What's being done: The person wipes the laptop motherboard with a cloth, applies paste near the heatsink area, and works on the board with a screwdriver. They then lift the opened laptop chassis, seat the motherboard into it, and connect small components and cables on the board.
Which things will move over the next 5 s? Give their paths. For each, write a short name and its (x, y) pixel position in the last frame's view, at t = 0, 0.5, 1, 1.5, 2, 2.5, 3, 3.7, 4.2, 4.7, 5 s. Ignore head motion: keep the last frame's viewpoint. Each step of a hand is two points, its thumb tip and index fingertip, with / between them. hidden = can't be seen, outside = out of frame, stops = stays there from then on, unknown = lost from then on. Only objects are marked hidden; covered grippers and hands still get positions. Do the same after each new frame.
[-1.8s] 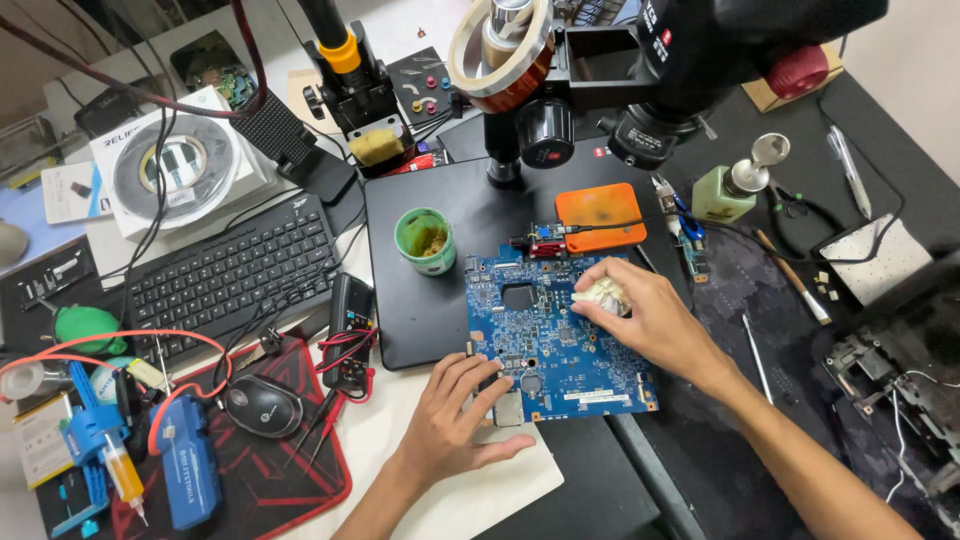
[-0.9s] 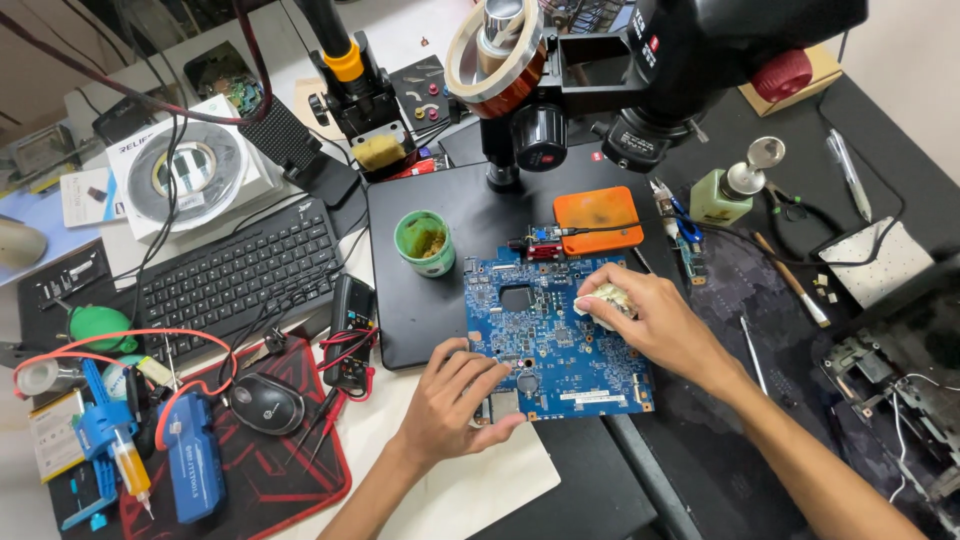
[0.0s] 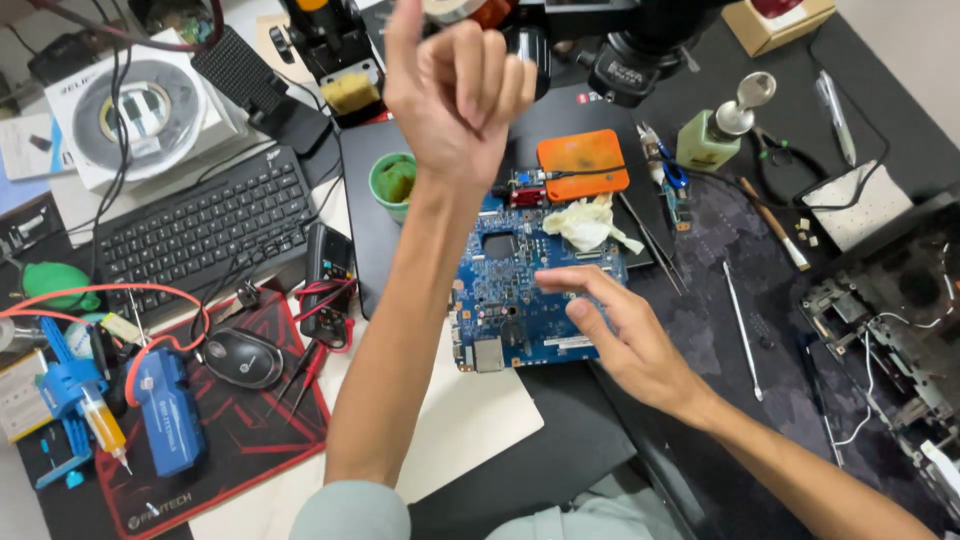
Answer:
crumpled white cloth: (586, 224) (586, 224) (586, 224) (586, 224) (586, 224) (586, 224) (588, 222) (589, 220) (637, 163) (589, 193) (586, 193)
green pump bottle with metal lid: (710, 137) (710, 137) (710, 137) (749, 122) (718, 170) (641, 213) (620, 215) (547, 197) (564, 206) stops
left hand: (395, 1)/(450, 106) outside/(398, 61) (609, 101)/(533, 165) (662, 201)/(622, 207) (689, 219)/(693, 139) (622, 257)/(624, 184) (597, 256)/(599, 189) (544, 233)/(543, 163) (578, 246)/(565, 183) (581, 240)/(567, 184) (578, 236)/(567, 188)
right hand: (568, 305)/(543, 278) (452, 377)/(461, 311) (668, 204)/(674, 204) (719, 147)/(777, 87) (705, 220)/(723, 123) (633, 258)/(644, 167) (610, 256)/(623, 178) (595, 237)/(587, 208) (656, 178)/(647, 141) (623, 235)/(592, 190) (620, 233)/(590, 192)

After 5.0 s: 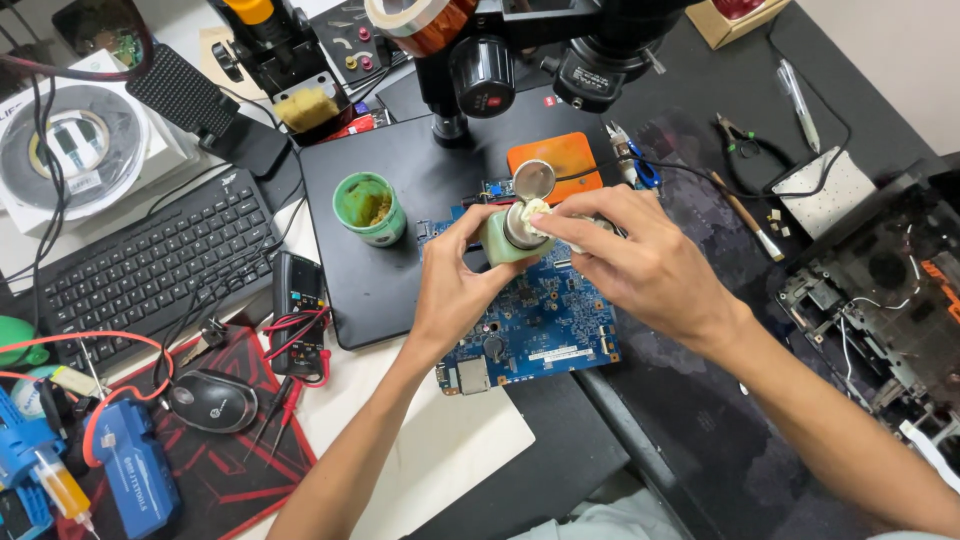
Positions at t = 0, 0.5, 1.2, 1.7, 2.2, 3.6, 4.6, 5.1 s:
crumpled white cloth: (540, 214) (543, 214) (543, 213) (530, 220) (559, 212) (673, 249) (494, 259) (496, 259)
green pump bottle with metal lid: (514, 239) (517, 237) (517, 241) (511, 241) (538, 238) (702, 204) stops
left hand: (536, 261)/(519, 213) (537, 260)/(520, 219) (534, 270)/(516, 211) (540, 261)/(517, 216) (560, 264)/(535, 220) (505, 293)/(478, 238) (486, 399)/(437, 293) (489, 404)/(438, 297)
right hand: (575, 256)/(541, 221) (579, 257)/(542, 220) (582, 254)/(542, 218) (568, 260)/(527, 227) (597, 250)/(558, 215) (679, 231)/(642, 220) (512, 285)/(493, 265) (506, 280)/(495, 263)

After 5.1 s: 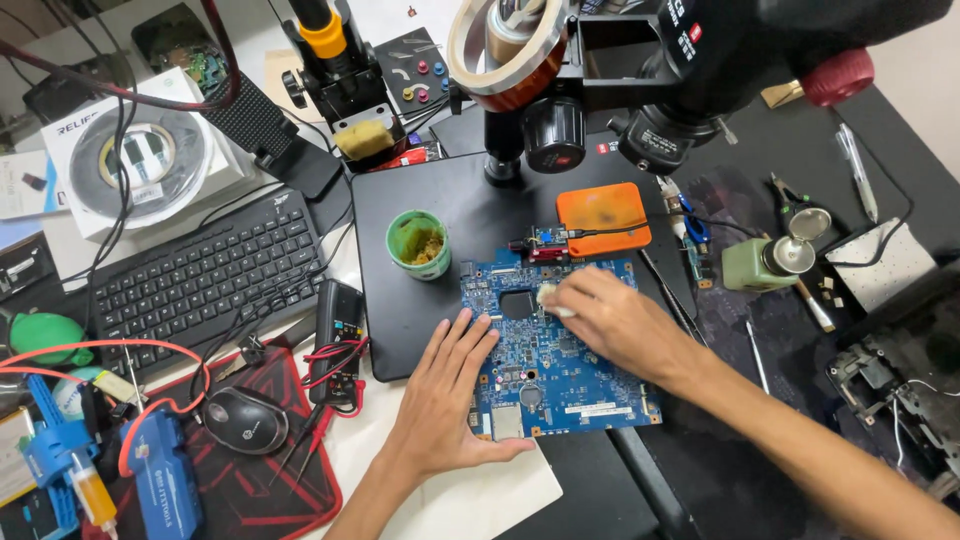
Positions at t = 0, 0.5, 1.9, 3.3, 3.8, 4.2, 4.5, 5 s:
crumpled white cloth: (552, 299) (545, 298) (544, 300) (709, 266) stops
black USB cable: (723, 224) (723, 224) (723, 224) (723, 224) (710, 232) (715, 227) (720, 232) (736, 186)
left hand: (531, 445)/(489, 331) (530, 445)/(490, 331) (534, 443)/(492, 331) (529, 438)/(491, 331) (544, 321)/(534, 264) (525, 248)/(537, 230) (519, 250)/(537, 226) (529, 249)/(535, 223)
right hand: (558, 319)/(549, 301) (555, 315)/(545, 294) (554, 321)/(545, 300) (586, 255)/(590, 221) (579, 243)/(567, 232) (581, 236)/(570, 227) (583, 247)/(568, 235) (664, 195)/(650, 165)

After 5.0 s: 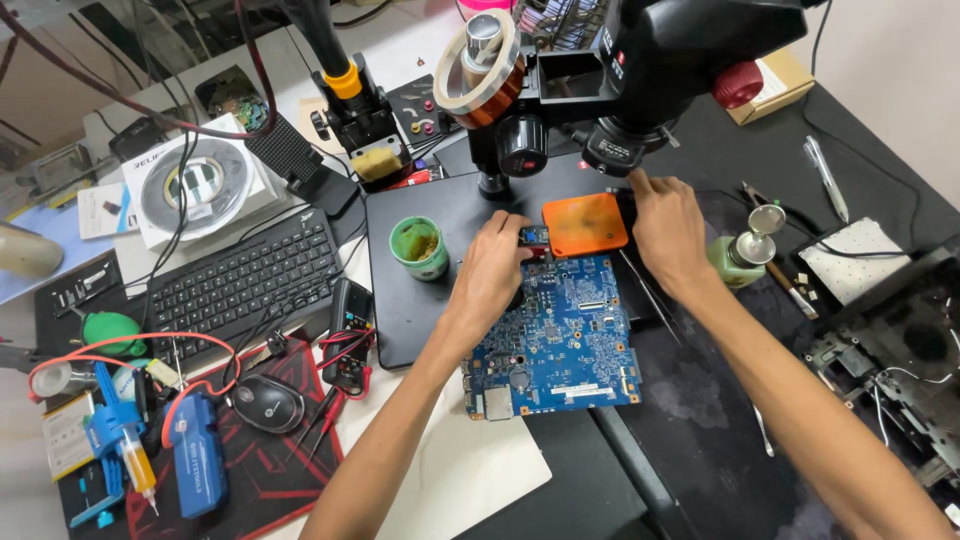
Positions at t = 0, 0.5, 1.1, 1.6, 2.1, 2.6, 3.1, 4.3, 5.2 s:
blue laptop motherboard: (547, 334) (547, 334) (547, 334) (547, 334) (556, 354) (560, 362) (546, 358) (641, 418) (715, 440)
small red and blue electronic module: (534, 241) (568, 184) (563, 175) (577, 173) stops
left hand: (523, 252)/(527, 228) (553, 202)/(557, 169) (568, 219)/(552, 173) (544, 400)/(513, 346) (559, 443)/(522, 376) (548, 452)/(527, 384) (529, 437)/(535, 405) (606, 518)/(614, 475) (729, 385)/(741, 373)
right hand: (647, 200)/(633, 174) (643, 260)/(642, 235) (639, 310)/(635, 288) (637, 369)/(648, 359) (651, 386)/(647, 349) (657, 407)/(641, 351) (735, 382)/(703, 326) outside outside

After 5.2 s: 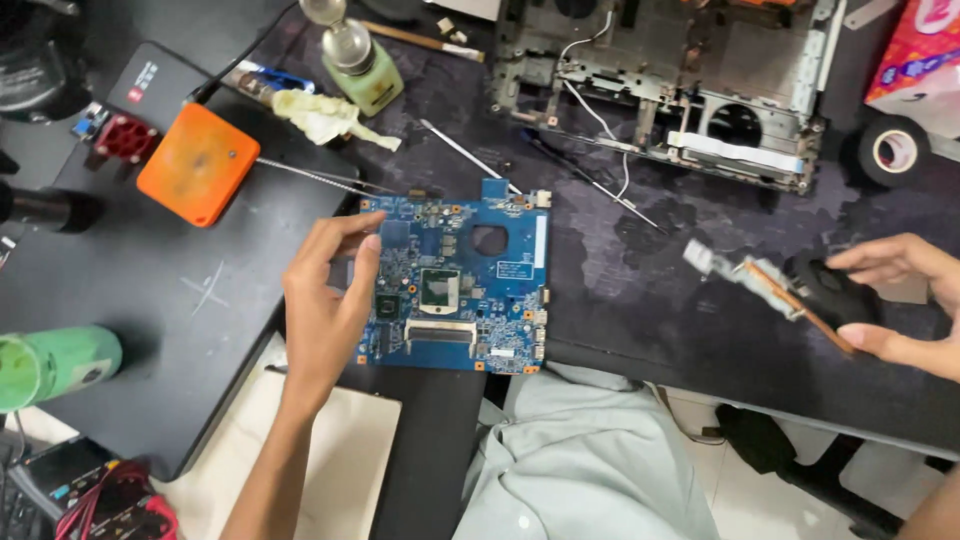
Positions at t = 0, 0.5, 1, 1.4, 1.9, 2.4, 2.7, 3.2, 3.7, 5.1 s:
cooling fan with copper heatsink: (802, 297) (466, 252) (450, 258) (450, 256) (451, 254) (442, 260) (444, 266) (442, 272) (439, 267) (437, 257)
black screwdriver with blue cap: (582, 174) (582, 174) (582, 174) (582, 174) (582, 174) (639, 141) (571, 252) (542, 254) (528, 266) (473, 290)
left hand: (377, 241)/(382, 217) (364, 297)/(361, 274) (384, 315)/(382, 287) (382, 315)/(378, 290) (387, 302)/(387, 275) (402, 302)/(400, 285) (427, 307)/(417, 283) (423, 300)/(414, 278) (430, 301)/(421, 276) (407, 300)/(412, 276)
right hand: (843, 333)/(843, 263) (519, 279)/(509, 220) (511, 290)/(493, 226) (501, 265)/(491, 200) (588, 197)/(593, 167) (583, 185)/(591, 166) (531, 271)/(575, 233) (513, 280)/(554, 256) (504, 291)/(537, 267) (466, 326)/(448, 313)

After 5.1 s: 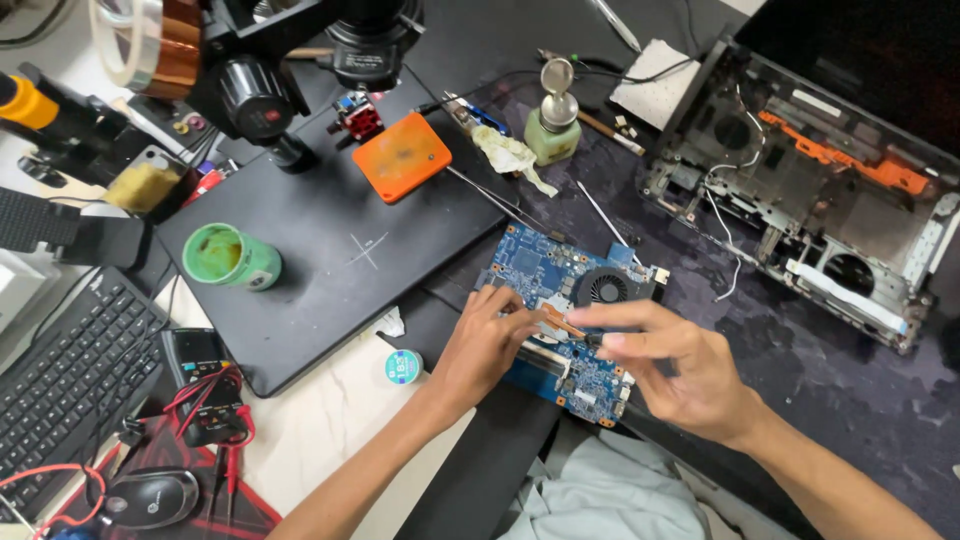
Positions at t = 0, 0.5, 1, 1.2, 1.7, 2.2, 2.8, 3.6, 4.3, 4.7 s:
cooling fan with copper heatsink: (594, 299) (594, 305) (592, 307) (592, 305) (590, 302) (596, 303) (592, 299) (568, 315) (548, 328) (551, 330)
black screwdriver with blue cap: (591, 342) (610, 358) (618, 357) (620, 355) (604, 344) (606, 349) (587, 310) (532, 318) (530, 319) (545, 314)
left hand: (531, 330)/(543, 311) (527, 332)/(524, 319) stops
right hand: (601, 364)/(613, 341) (623, 383)/(631, 359) (621, 381)/(627, 362) (621, 378)/(626, 358) (628, 358)/(626, 343) (619, 364)/(628, 347) (609, 317)/(632, 297) (546, 330)/(552, 296) (551, 335)/(558, 312) (558, 329)/(570, 303)

